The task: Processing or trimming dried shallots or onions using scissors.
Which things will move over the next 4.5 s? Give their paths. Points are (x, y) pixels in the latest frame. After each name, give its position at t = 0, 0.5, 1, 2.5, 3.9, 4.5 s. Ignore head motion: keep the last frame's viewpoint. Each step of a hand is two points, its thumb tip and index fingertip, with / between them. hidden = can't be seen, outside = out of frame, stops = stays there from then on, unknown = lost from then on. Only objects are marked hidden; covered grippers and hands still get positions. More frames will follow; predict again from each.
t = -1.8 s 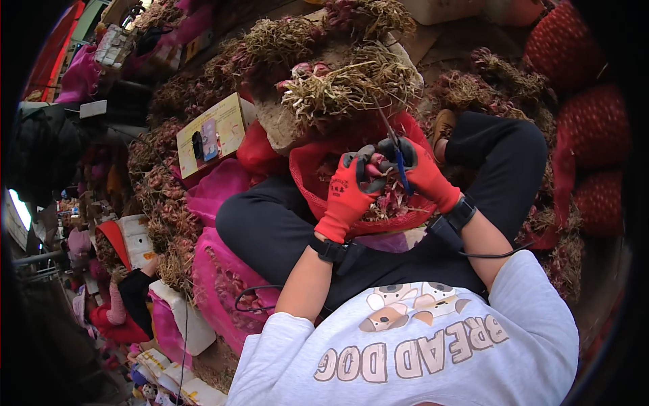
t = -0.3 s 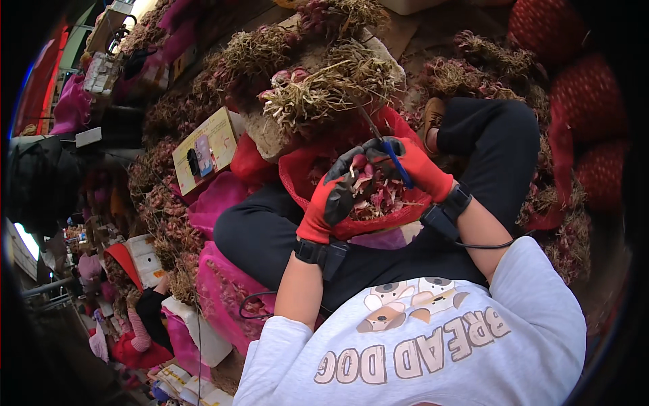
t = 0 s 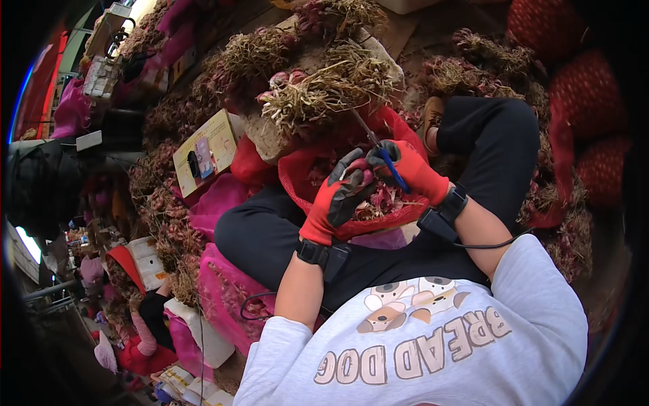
blue-handled scissors: (378, 145) (386, 142) (376, 141) (377, 159) (378, 164) (386, 133)
small cluster of red shallots: (361, 170) (359, 165) (340, 155) (323, 163) (323, 155) (362, 157)
left hand: (352, 169)/(362, 156) (345, 166)/(362, 154) (316, 152)/(332, 142) (300, 151)/(321, 156) (306, 153)/(317, 148) (364, 171)/(345, 137)
right hand: (373, 164)/(373, 162) (373, 160)/(369, 152) (378, 158)/(384, 150) (399, 174)/(400, 155) (379, 177)/(389, 165) (379, 148)/(373, 149)

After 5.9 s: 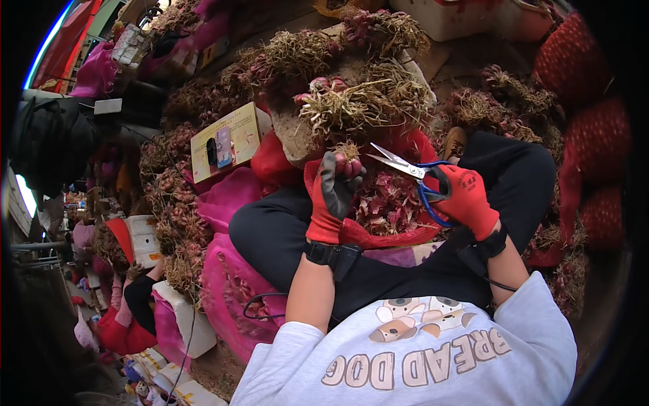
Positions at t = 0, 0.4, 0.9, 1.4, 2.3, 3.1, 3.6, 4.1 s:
blue-handled scissors: (418, 174) (412, 187) (413, 194) (417, 190) (414, 200) (405, 149) (409, 198) (410, 199)
small cluster of red shallots: (348, 163) (354, 168) (357, 176) (358, 175) (368, 177) (377, 180) (357, 167) (360, 165)
left hand: (325, 156)/(338, 161) (335, 159)/(345, 167) (341, 162)/(347, 172) (346, 161)/(349, 171) (351, 171)/(363, 168) (363, 173)/(376, 166) (342, 165)/(352, 153) (355, 167)/(360, 154)
right hand: (427, 194)/(432, 175) (421, 206)/(423, 193) (428, 211)/(431, 199) (432, 211)/(435, 192) (415, 219)/(425, 215) (400, 171)/(394, 175) (407, 219)/(416, 206) (410, 218)/(419, 207)

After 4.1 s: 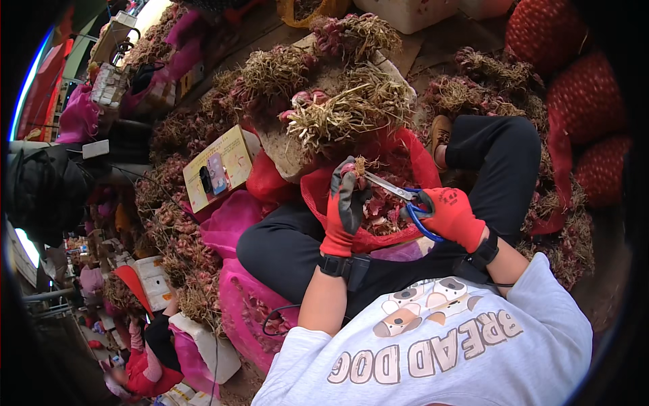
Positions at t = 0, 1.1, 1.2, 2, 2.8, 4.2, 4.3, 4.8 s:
blue-handled scissors: (406, 196) (405, 199) (404, 199) (407, 197) (407, 195) (403, 195) (402, 196) (391, 169)
small cluster of red shallots: (353, 173) (355, 173) (355, 172) (357, 172) (361, 180) (360, 173) (360, 172) (376, 190)
left hand: (348, 175)/(350, 161) (353, 176)/(350, 161) (353, 176)/(350, 161) (356, 179)/(353, 163) (350, 179)/(358, 167) (365, 187)/(351, 161) (364, 184)/(353, 161) (370, 178)/(382, 187)
right hand: (409, 214)/(416, 201) (406, 216)/(419, 208) (404, 217)/(417, 210) (409, 214)/(419, 207) (410, 211)/(420, 203) (402, 213)/(415, 209) (403, 212)/(414, 209) (392, 185)/(385, 186)

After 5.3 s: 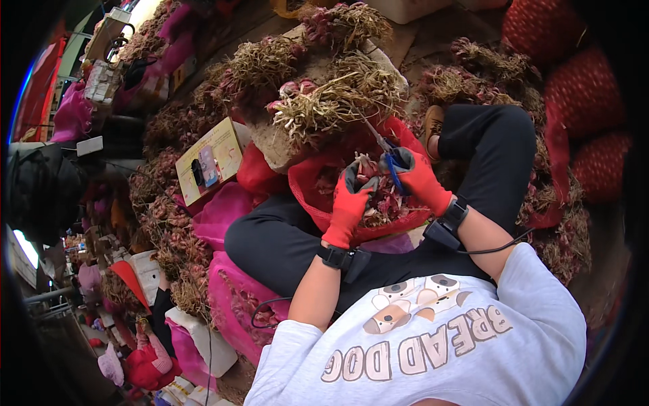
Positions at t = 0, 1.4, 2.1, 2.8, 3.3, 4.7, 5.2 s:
blue-handled scissors: (386, 150) (362, 192) (393, 151) (387, 158) (367, 153) (387, 146) (380, 162)
small cluster of red shallots: (365, 170) (363, 181) (380, 179) (344, 171) (354, 172) (367, 175) (360, 181)
left hand: (374, 183)/(363, 161) (359, 168)/(375, 175) (367, 172)/(369, 165) (325, 161)/(352, 162) (334, 163)/(359, 171) (357, 179)/(356, 161) (354, 185)/(357, 181)
right hand: (385, 167)/(382, 158) (383, 191)/(378, 175) (386, 170)/(385, 164) (387, 175)/(389, 169) (361, 181)/(366, 166) (384, 169)/(373, 168) (374, 175)/(368, 175)

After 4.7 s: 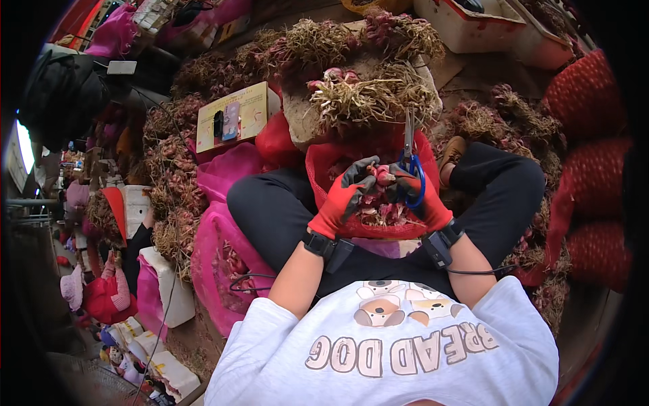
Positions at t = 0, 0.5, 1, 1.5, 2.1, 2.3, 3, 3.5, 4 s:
blue-handled scissors: (408, 155) (397, 167) (400, 192) (402, 193) (403, 193) (403, 195) (406, 195) (415, 196) (406, 156)
small cluster of red shallots: (381, 175) (374, 178) (355, 160) (359, 160) (361, 162) (361, 162) (363, 162) (367, 163) (375, 164)
left hand: (371, 175)/(375, 159) (367, 179)/(370, 177) (345, 167)/(349, 164) (350, 172)/(350, 166) (351, 174)/(352, 166) (352, 173)/(351, 167) (364, 178)/(359, 162) (369, 181)/(355, 149) (384, 181)/(364, 155)
right hand: (399, 174)/(388, 171) (388, 177)/(382, 176) (408, 208)/(413, 197) (410, 208)/(414, 199) (412, 209)/(415, 199) (411, 210)/(414, 200) (416, 208)/(417, 198) (420, 214)/(422, 210) (394, 181)/(397, 167)

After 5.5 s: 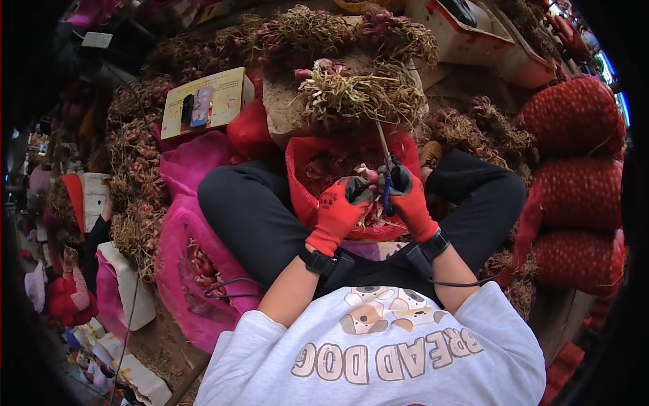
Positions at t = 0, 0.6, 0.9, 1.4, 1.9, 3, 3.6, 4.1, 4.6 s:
blue-handled scissors: (388, 164) (379, 176) (417, 168) (402, 168) (406, 190) (403, 189) (400, 194) (414, 184) (412, 190)
small cluster of red shallots: (368, 177) (367, 188) (378, 180) (374, 179) (348, 165) (354, 170) (355, 173) (358, 174) (362, 176)
left hand: (369, 196)/(363, 184) (367, 199)/(363, 192) (362, 180)/(374, 176) (360, 171)/(376, 169) (330, 160)/(346, 154) (343, 164)/(352, 157) (335, 165)/(355, 167) (342, 167)/(358, 162) (348, 167)/(364, 164)
right hand: (380, 183)/(381, 169) (374, 192)/(380, 177) (390, 191)/(393, 171) (387, 187)/(389, 165) (418, 211)/(429, 194) (418, 210)/(427, 191) (412, 213)/(419, 198) (413, 203)/(423, 190) (427, 205)/(434, 190)

